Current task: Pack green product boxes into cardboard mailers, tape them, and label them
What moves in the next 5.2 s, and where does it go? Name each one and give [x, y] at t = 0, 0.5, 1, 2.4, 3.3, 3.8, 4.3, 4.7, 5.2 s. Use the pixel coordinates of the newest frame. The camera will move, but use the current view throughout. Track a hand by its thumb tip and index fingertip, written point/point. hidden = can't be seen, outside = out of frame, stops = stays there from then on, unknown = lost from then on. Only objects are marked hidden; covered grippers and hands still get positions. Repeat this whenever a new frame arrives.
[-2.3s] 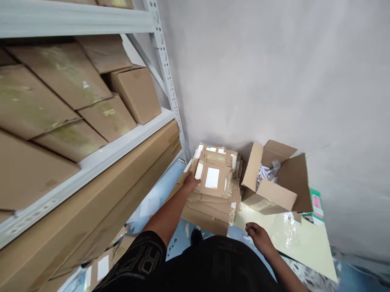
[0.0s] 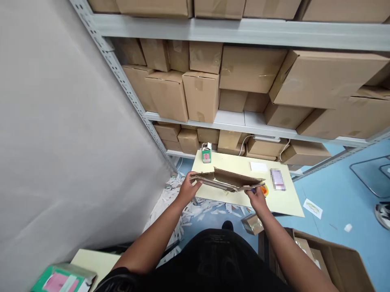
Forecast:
small cardboard mailer box: [228, 180] [229, 167] [225, 165] [225, 169] [228, 173] [228, 172] [225, 179] [222, 176] [222, 176]
orange and blue tape dispenser: [263, 191] [263, 191] [263, 191] [263, 191] [256, 187] [263, 176] [234, 171] [231, 174] [230, 174]
left hand: [201, 179]/[197, 173] [213, 173]/[208, 165] [211, 170]/[212, 161] [212, 162]/[212, 158] [218, 171]/[220, 172] [219, 173]/[221, 170] [217, 177]/[220, 174] [221, 164]/[221, 170] [220, 163]/[221, 167]
right hand: [246, 188]/[248, 182] [247, 170]/[245, 163] [240, 170]/[241, 165] [237, 173]/[242, 168] [252, 189]/[255, 184] [264, 170]/[263, 167] [233, 164]/[232, 165] [230, 167]/[229, 167] [230, 168]/[229, 167]

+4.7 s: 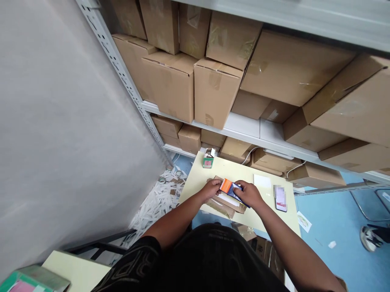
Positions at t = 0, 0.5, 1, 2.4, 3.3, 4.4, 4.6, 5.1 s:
small cardboard mailer box: [225, 200] [225, 201] [224, 200] hidden [236, 200] [231, 197] [233, 195] [235, 195]
orange and blue tape dispenser: [233, 191] [232, 191] [235, 195] [235, 198] [234, 191] [242, 191] [254, 195] [282, 205]
right hand: [235, 188]/[233, 186] [234, 189]/[233, 187] [234, 189]/[235, 188] [237, 193]/[236, 188] [236, 192]/[238, 187] [246, 192]/[243, 187] [257, 195]/[253, 191] [282, 201]/[280, 201]

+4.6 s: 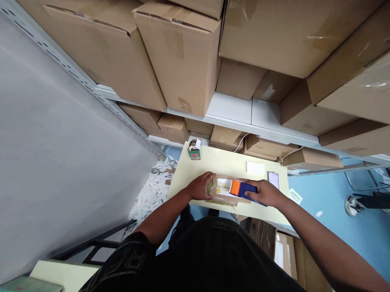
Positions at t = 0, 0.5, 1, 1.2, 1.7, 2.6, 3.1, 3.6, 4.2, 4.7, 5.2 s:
small cardboard mailer box: [222, 191] [224, 191] [224, 189] [223, 189] [223, 194] [220, 196] [221, 186] [214, 193] [220, 193] [205, 217] outside
orange and blue tape dispenser: [244, 191] [274, 197] [256, 199] [254, 203] [252, 192] [253, 193] [253, 193] [253, 193] [253, 193] [253, 193] hidden
left hand: [211, 200]/[216, 175] [205, 198]/[210, 175] [208, 198]/[211, 175] [207, 198]/[210, 175] [204, 203]/[209, 182] [206, 191]/[203, 186] [204, 191]/[204, 178] [200, 199]/[197, 188] [204, 192]/[202, 192] [182, 246]/[186, 234] unknown
right hand: [247, 192]/[243, 186] [274, 195]/[272, 194] [252, 190]/[254, 194] [252, 193]/[250, 197] [248, 195]/[251, 189] [238, 198]/[238, 200] [247, 189]/[237, 190] [227, 208]/[231, 197] [235, 200]/[234, 193] [224, 208]/[223, 202] outside/[168, 284]

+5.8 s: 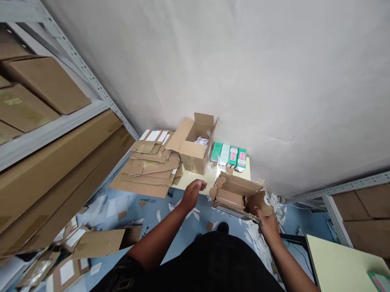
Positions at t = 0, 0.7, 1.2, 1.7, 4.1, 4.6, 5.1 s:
small cardboard mailer box: [238, 198] [201, 168] [183, 154] [184, 156] outside hidden hidden
bunch of white paper scraps: hidden hidden hidden [200, 147] [302, 271] hidden hidden
left hand: [201, 181]/[207, 185] [199, 136]/[200, 135] [201, 154]/[205, 151] [204, 149]/[204, 148] [293, 249]/[301, 252] [329, 239]/[331, 244] outside
right hand: [256, 207]/[253, 207] [219, 179]/[218, 180] [205, 180]/[206, 183] [205, 179]/[205, 183] outside unknown

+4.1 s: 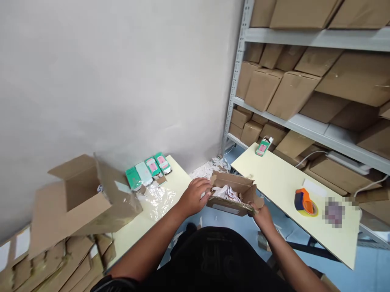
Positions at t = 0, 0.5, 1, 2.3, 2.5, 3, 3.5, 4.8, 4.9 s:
small cardboard mailer box: [233, 195] hidden hidden [286, 131] [286, 131] [286, 131] [285, 140] [187, 197] [177, 198]
green and pink product box: [263, 147] [263, 147] [263, 147] [273, 167] [271, 168] [263, 169] [261, 170] [206, 189] [201, 191]
left hand: [209, 193]/[213, 189] [228, 162]/[231, 163] [260, 137]/[258, 136] [269, 147]/[274, 140] [264, 153]/[271, 146] [259, 154]/[263, 154] [259, 152]/[257, 152] [191, 207]/[184, 201] unknown

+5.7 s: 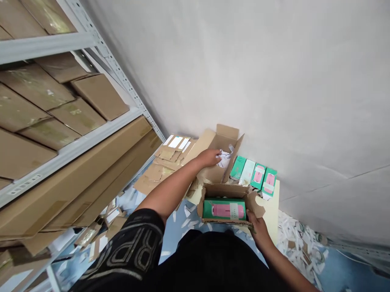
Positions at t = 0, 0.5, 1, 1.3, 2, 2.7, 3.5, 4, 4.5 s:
small cardboard mailer box: [227, 204] [201, 179] [191, 176] [191, 177] [185, 183] [180, 184] [175, 184] [188, 200] outside
green and pink product box: [224, 210] [211, 202] [207, 201] [208, 200] [207, 200] [209, 202] [211, 204] [225, 225] outside
crumpled white packing paper: hidden hidden hidden [222, 158] [217, 151] [217, 158] [204, 187] [213, 212] outside
left hand: [221, 162]/[221, 158] [216, 173]/[224, 167] unknown
right hand: [247, 210]/[245, 203] [232, 205]/[234, 203] [225, 207]/[228, 206] stops

